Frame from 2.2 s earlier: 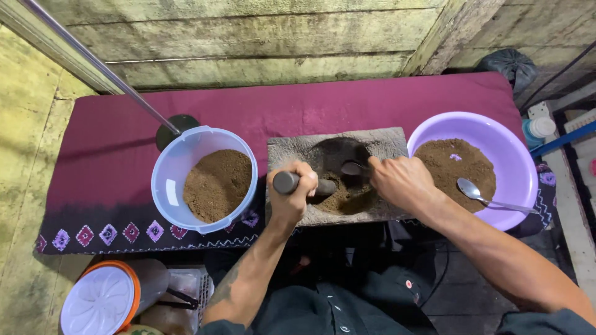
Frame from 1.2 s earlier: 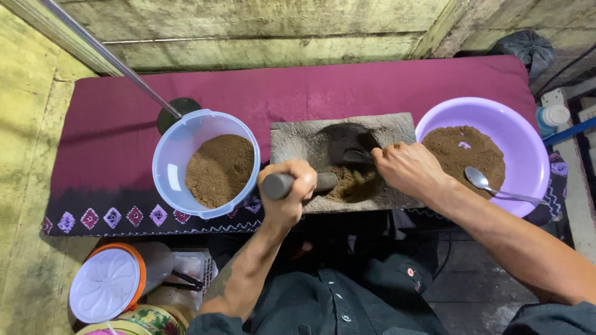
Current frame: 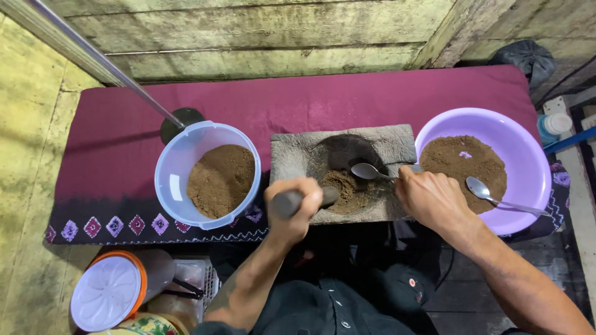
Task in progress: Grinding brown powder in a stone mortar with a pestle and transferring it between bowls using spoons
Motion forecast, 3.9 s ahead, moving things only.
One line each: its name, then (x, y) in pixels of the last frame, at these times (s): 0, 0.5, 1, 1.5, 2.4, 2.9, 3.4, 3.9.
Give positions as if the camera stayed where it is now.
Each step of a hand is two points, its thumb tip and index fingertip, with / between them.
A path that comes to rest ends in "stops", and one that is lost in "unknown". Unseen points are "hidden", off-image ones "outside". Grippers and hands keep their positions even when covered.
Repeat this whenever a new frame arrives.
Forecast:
dark gray pestle: (313, 198) (299, 196) (315, 185) (285, 210) (309, 208) (314, 208) (304, 185) (275, 204)
metal spoon: (384, 176) (381, 175) (367, 169) (371, 172) (379, 176) (380, 173) (382, 164) (356, 172)
left hand: (321, 192)/(309, 210) (311, 183)/(296, 207) (325, 175)/(315, 191) (293, 210)/(283, 235) (318, 201)/(304, 225) (329, 204)/(316, 223) (304, 171)/(296, 190) (271, 202)/(262, 225)
right hand: (400, 187)/(408, 183) (399, 185)/(407, 184) (383, 172)/(380, 166) (366, 187)/(374, 188) (398, 184)/(402, 186) (399, 182)/(402, 182) (399, 175)/(404, 168) (364, 184)/(360, 180)

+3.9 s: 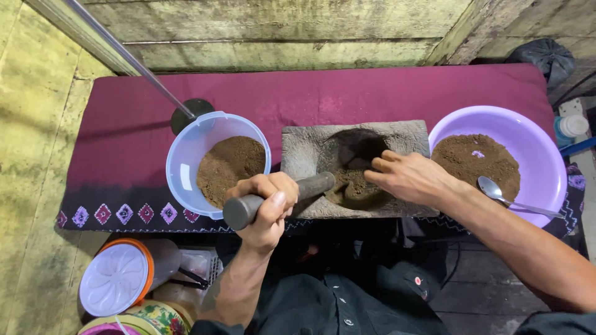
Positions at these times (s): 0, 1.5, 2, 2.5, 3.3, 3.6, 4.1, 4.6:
dark gray pestle: (292, 194) (314, 193) (311, 190) (305, 199) (304, 194) (304, 194) (306, 195) (321, 197)
metal spoon: (369, 167) (379, 165) (374, 169) (397, 178) (364, 171) (373, 164) (373, 173) (386, 165)
left hand: (288, 191)/(279, 215) (320, 189)/(307, 211) (322, 188)/(310, 205) (303, 201)/(295, 220) (308, 198)/(301, 220) (306, 200)/(299, 222) (315, 195)/(306, 217) (333, 197)/(319, 217)
right hand: (377, 179)/(373, 175) (393, 166)/(395, 165) (387, 179)/(392, 176) (417, 186)/(428, 184) (380, 176)/(382, 176) (386, 169)/(397, 168) (392, 179)/(395, 179) (398, 173)/(406, 173)

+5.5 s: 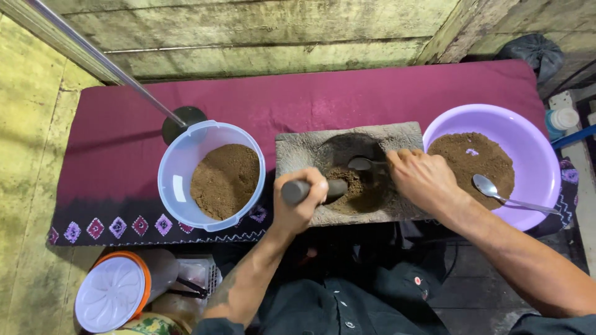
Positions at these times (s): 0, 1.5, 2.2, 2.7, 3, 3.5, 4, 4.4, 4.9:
dark gray pestle: (320, 190) (321, 197) (309, 201) (322, 194) (313, 201) (324, 186) (304, 196) (303, 193) (307, 189)
metal spoon: (376, 164) (366, 162) (367, 179) (376, 197) (372, 186) (365, 167) (370, 169) (373, 170) (374, 173)
left hand: (327, 182)/(320, 200) (334, 190)/(322, 211) (321, 200)/(309, 223) (338, 187)/(326, 207) (323, 200)/(313, 223) (335, 175)/(328, 190) (293, 187)/(291, 207) (291, 180)/(288, 201) (301, 170)/(296, 190)
right hand: (398, 167)/(400, 168) (383, 172)/(381, 166) (386, 183)/(390, 187) (392, 199)/(391, 198) (372, 177)/(371, 174) (376, 168)/(379, 166) (393, 179)/(400, 183) (400, 185)/(406, 196) (401, 185)/(399, 187)

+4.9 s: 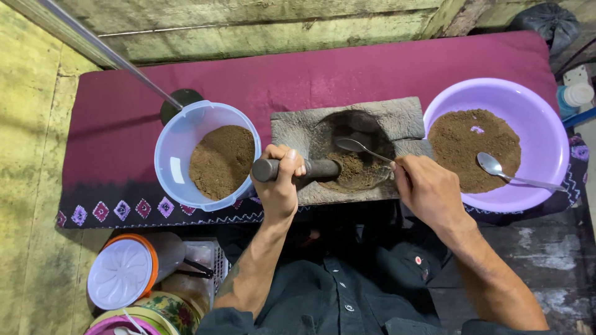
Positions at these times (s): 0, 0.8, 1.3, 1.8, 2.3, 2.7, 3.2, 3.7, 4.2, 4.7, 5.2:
dark gray pestle: (302, 169) (280, 164) (260, 161) (272, 164) stops
metal spoon: (372, 154) (375, 154) (374, 149) (372, 166) (376, 166) (385, 154) (374, 159) (367, 156) (375, 158) (363, 154) (366, 163)
left hand: (296, 151)/(291, 171) (226, 160)/(231, 181) (189, 173)/(198, 190) (207, 167)/(214, 186) (215, 163)/(221, 182) (216, 165)/(221, 184) (219, 168)/(224, 187) (219, 169)/(223, 187) (222, 167)/(225, 187) (223, 165)/(225, 183) (222, 161)/(224, 179)
right hand: (400, 165)/(398, 168) (397, 162)/(399, 167) (401, 159)/(400, 164) (391, 175)/(390, 177) (395, 182)/(392, 179) (410, 166)/(412, 172) (396, 167)/(399, 172) (385, 165)/(387, 167) (396, 169)/(398, 171) (381, 163)/(380, 163) (385, 176)/(389, 183)

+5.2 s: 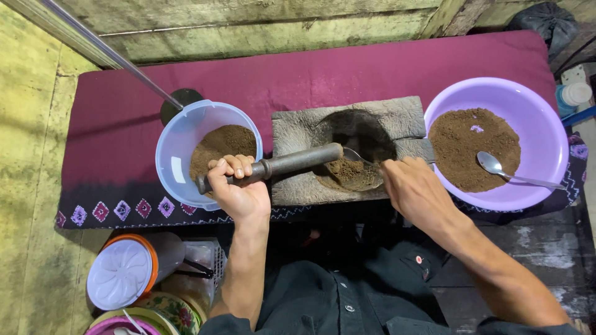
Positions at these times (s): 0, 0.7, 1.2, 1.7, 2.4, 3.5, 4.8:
dark gray pestle: (277, 166) (326, 156) (309, 154) (297, 154) (277, 156) (277, 155) (403, 74)
metal spoon: (368, 163) (366, 151) (368, 157) (375, 153) (370, 154) (373, 149) (457, 149)
left hand: (225, 161)/(226, 179) (342, 141)/(338, 157) (308, 134)/(299, 151) (282, 133)/(277, 155) (231, 144)/(232, 166) (226, 145)/(229, 165) (338, 32)/(334, 52)
right hand: (387, 175)/(391, 183) (383, 157)/(381, 151) (390, 162)/(390, 168) (396, 159)/(399, 160) (393, 159)/(394, 158) (402, 158)/(402, 161) (486, 168)/(480, 172)

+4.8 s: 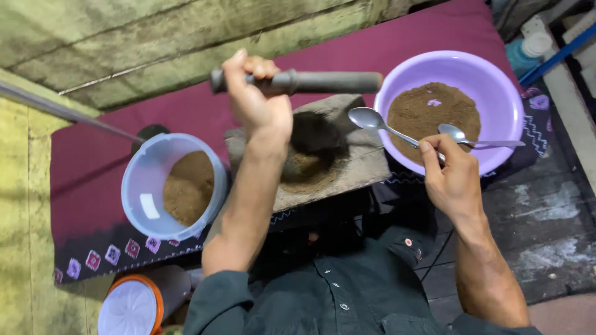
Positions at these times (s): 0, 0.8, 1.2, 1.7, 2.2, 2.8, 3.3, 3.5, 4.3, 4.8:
dark gray pestle: (298, 82) (417, 80) (418, 81) stops
metal spoon: (397, 133) (428, 146) (429, 141) (432, 141) (420, 123) (372, 73) (377, 68) (384, 71) (451, 146) (461, 190)
rectangular stone mortar: (309, 154) (309, 154) (309, 154) (309, 154) (309, 154) (306, 158) (313, 162) (312, 166) (330, 190) (351, 176)
left hand: (241, 53)/(245, 71) (388, 27)/(393, 47) (386, 43)/(385, 47) outside/(367, 3) (269, 250)/(281, 256) (262, 205)/(272, 190) (257, 194)/(267, 182) (252, 190)/(262, 181) (240, 170)/(253, 174) (251, 123)/(267, 136)
right hand: (426, 145)/(422, 150) (451, 162)/(447, 165) (447, 156)/(444, 159) (452, 156)/(447, 160) (431, 147)/(425, 158) (384, 95)/(370, 92) (380, 107)/(380, 94) (391, 110)/(387, 99) (441, 172)/(431, 190) (444, 211)/(443, 209)

